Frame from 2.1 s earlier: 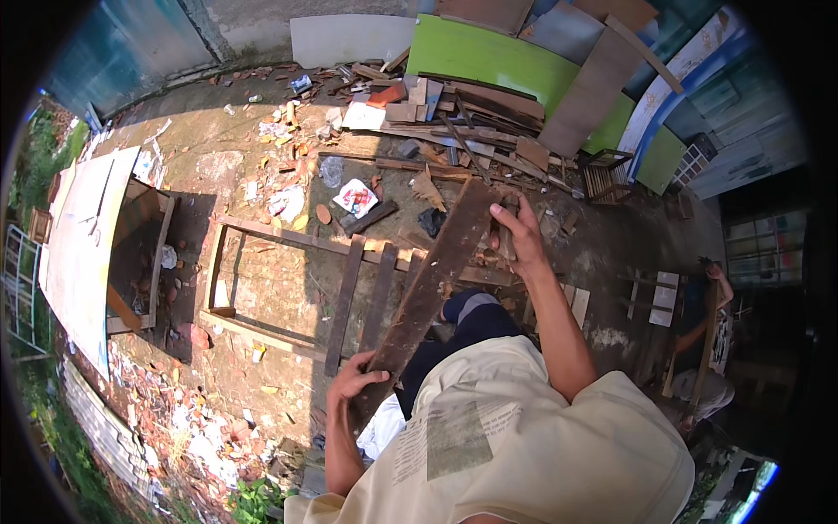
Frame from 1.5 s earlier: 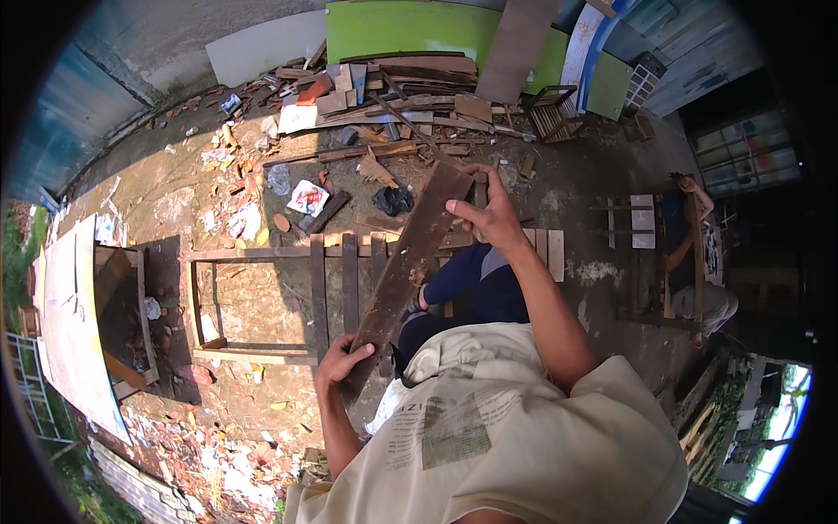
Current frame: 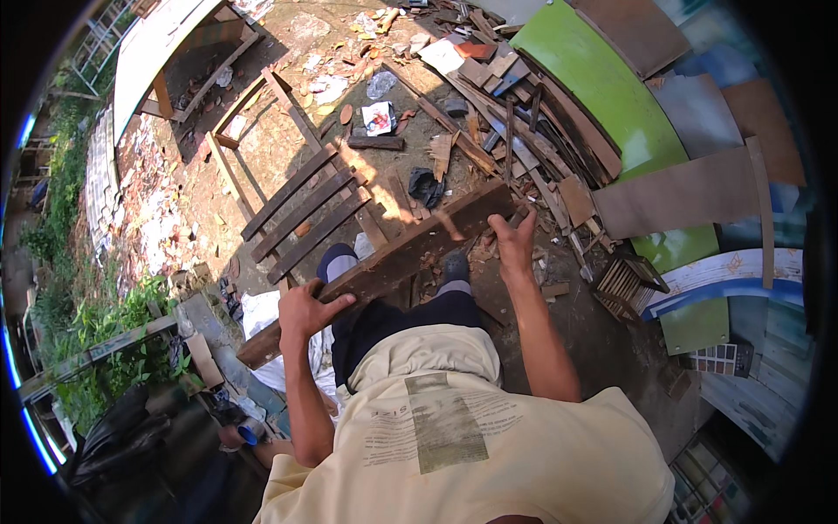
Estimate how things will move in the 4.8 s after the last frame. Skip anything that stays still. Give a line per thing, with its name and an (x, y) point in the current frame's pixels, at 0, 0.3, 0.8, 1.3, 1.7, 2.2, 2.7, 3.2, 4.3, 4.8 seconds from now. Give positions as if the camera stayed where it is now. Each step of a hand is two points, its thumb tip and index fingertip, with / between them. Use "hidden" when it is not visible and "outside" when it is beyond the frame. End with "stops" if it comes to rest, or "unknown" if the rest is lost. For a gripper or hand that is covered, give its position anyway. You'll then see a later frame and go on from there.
dark brown wooden plank: (386, 266) (408, 286) (415, 299) (379, 336) (375, 356) (418, 312) (431, 299) (430, 281) (411, 289) (420, 297)
hand saw with wooden handle: (519, 215) (535, 219) (546, 237) hidden hidden hidden hidden (476, 237) (456, 259) (467, 276)
left hand: (352, 298)/(321, 293) (374, 322)/(338, 317) (389, 329)/(356, 318) (362, 369)/(342, 358) (362, 376)/(341, 361) (406, 329)/(388, 315) (420, 320)/(406, 310) (411, 312)/(399, 302) (390, 308)/(381, 298) (398, 300)/(396, 293)
right hand: (490, 215)/(510, 202) (510, 220)/(526, 201) (527, 241)/(539, 223) (474, 256)/(479, 256) (490, 306)/(486, 305) (503, 242)/(511, 244) (488, 240)/(496, 242) (463, 244)/(477, 240) (442, 272)/(455, 251) (457, 293)/(467, 278)

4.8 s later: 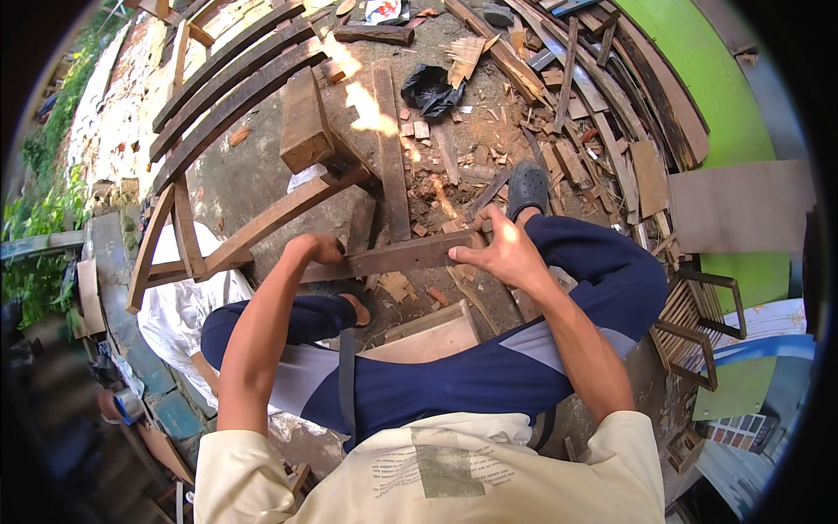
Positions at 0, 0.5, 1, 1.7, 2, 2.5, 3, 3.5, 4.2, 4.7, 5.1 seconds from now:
dark brown wooden plank: (373, 261) (396, 230) (392, 241) (378, 245) (375, 240) (384, 246) (387, 243) (382, 249) (374, 254) (389, 230) (374, 231)
hand saw with wooden handle: (482, 227) (479, 222) (479, 231) (494, 254) (488, 246) (489, 250) (491, 244) (491, 223) (480, 196) (564, 187) (561, 177)
long thin wooden board: (389, 151) (392, 138) (411, 169) (403, 155) stops
short dark wooden block: (359, 225) (359, 225) (359, 225) (363, 226) (385, 227) (428, 223) stops
left hand: (339, 263)/(341, 254) (415, 218)/(379, 208) (430, 233)/(409, 231) (375, 244)/(345, 222) (398, 227)/(359, 209) (429, 216)/(407, 222) (429, 214)/(414, 223) (420, 219)/(401, 231) (403, 260)/(378, 227) (405, 243)/(393, 210) (407, 237)/(396, 208)
right hand: (452, 258)/(481, 233) (456, 279)/(477, 246) (460, 288)/(476, 252) (467, 281)/(490, 253) (463, 276)/(485, 246) (463, 278)/(486, 249) (462, 269)/(485, 243) (461, 247)/(485, 222) (457, 217)/(474, 192) (550, 176)/(557, 174) (557, 191)/(563, 186)

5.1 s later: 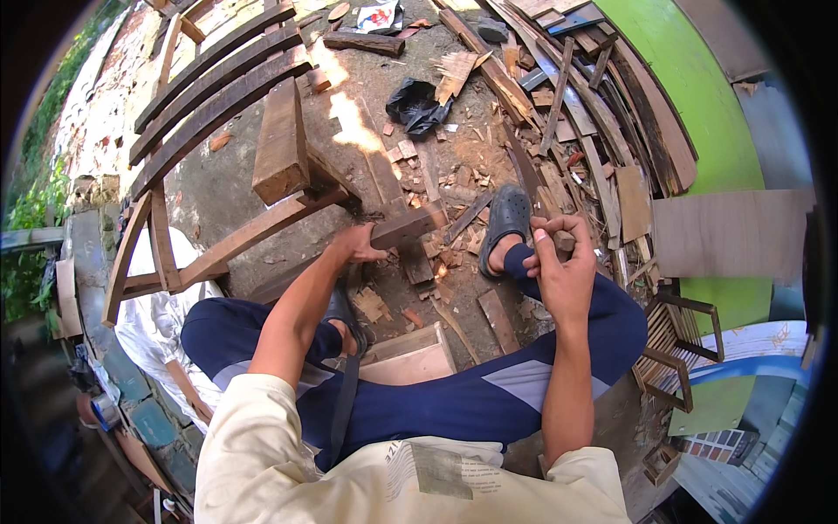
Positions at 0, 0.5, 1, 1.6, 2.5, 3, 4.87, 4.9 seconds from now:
dark brown wooden plank: (351, 253) (353, 248) (335, 258) (348, 252) (348, 252) (345, 256) (369, 258) (370, 258)
hand saw with wooden handle: (545, 216) (485, 174) (498, 177) (486, 153) (503, 188) (497, 176) (497, 247) (495, 252)
small pale wooden box stool: (406, 359) (406, 359) (406, 359) (405, 360) (428, 359) (413, 355) stops
left hand: (384, 259)/(375, 228) (394, 264)/(368, 237) (359, 260)/(348, 234) (445, 349)/(415, 358) (454, 340)/(430, 320) (368, 270)/(347, 245) (390, 249)/(389, 252) (392, 251)/(390, 253)
right hand: (540, 230)/(546, 225) (499, 210)/(505, 183) (514, 214)/(517, 181) (497, 187)/(501, 160) (510, 212)/(511, 186) (498, 201)/(502, 167) (508, 274)/(510, 248) (506, 281)/(509, 255)

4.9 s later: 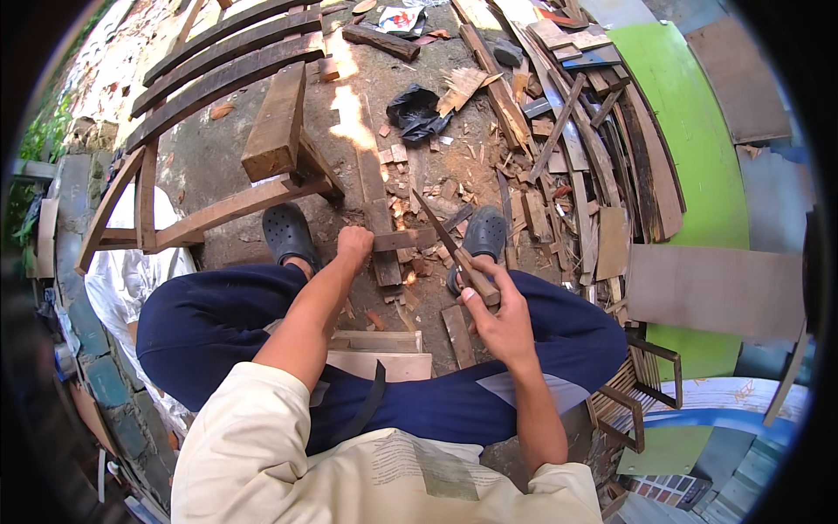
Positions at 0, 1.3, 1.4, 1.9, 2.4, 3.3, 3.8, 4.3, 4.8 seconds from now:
hand saw with wooden handle: (462, 259) (415, 298) (417, 301) (414, 296) (415, 294) (412, 274) (412, 280) (411, 291) (435, 261)
left hand: (364, 245)/(361, 248) (403, 240)/(395, 226) stops
right hand: (469, 289)/(475, 264) (401, 342)/(424, 307) (401, 347)/(426, 310) (399, 339)/(422, 302) (399, 336)/(420, 301) (401, 306)/(420, 275) (398, 320)/(418, 280) (398, 335)/(420, 290) (427, 296)/(447, 263)

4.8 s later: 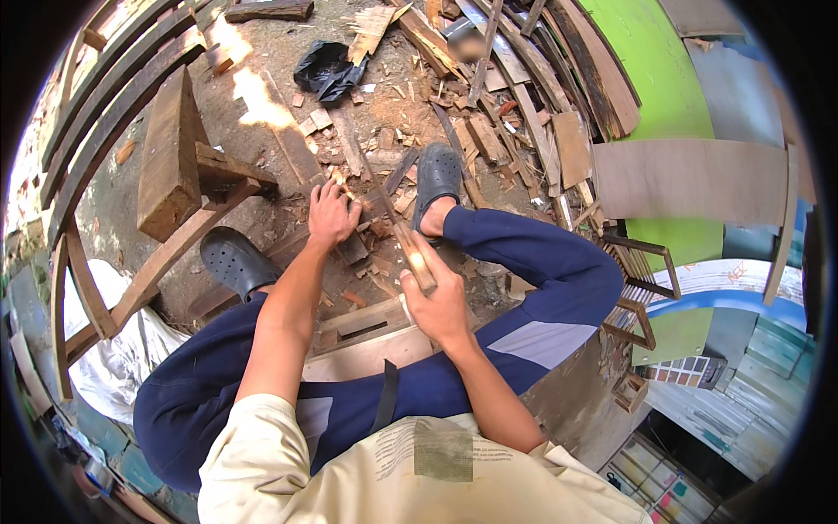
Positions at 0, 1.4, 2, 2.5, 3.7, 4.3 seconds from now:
hand saw with wooden handle: (402, 233) (436, 242) (412, 254) (390, 270) (389, 281) (388, 265)
left hand: (359, 205)/(344, 199) (421, 273)/(423, 239) (408, 242)/(402, 237) (347, 201)/(341, 195) (355, 201)/(344, 197) (356, 203)/(344, 199)
right hand: (406, 275)/(415, 231) (444, 286)/(455, 248) (415, 315)/(428, 260) (392, 320)/(406, 273) (388, 331)/(401, 287) (388, 306)/(399, 268)

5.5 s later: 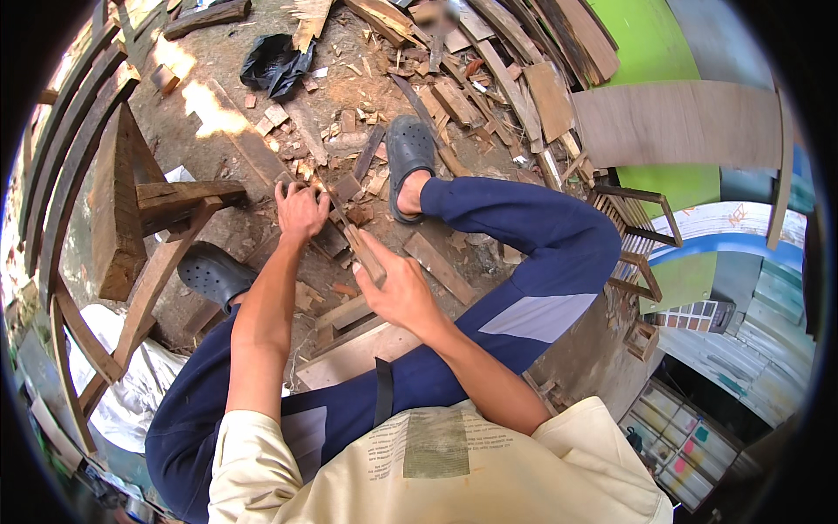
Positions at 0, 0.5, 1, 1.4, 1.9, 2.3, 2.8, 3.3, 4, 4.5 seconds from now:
hand saw with wooden handle: (351, 233) (340, 215) (346, 233) (344, 232) (370, 271) (373, 276) (365, 262) (348, 210) (373, 256) (345, 213)
right hand: (359, 268)/(366, 227) (345, 248)/(353, 215) (359, 274)/(360, 230) (359, 277)/(359, 230) (380, 310)/(378, 260) (384, 320)/(381, 269) (374, 303)/(375, 253) (364, 261)/(365, 219) (385, 295)/(383, 244) (358, 259)/(360, 219)

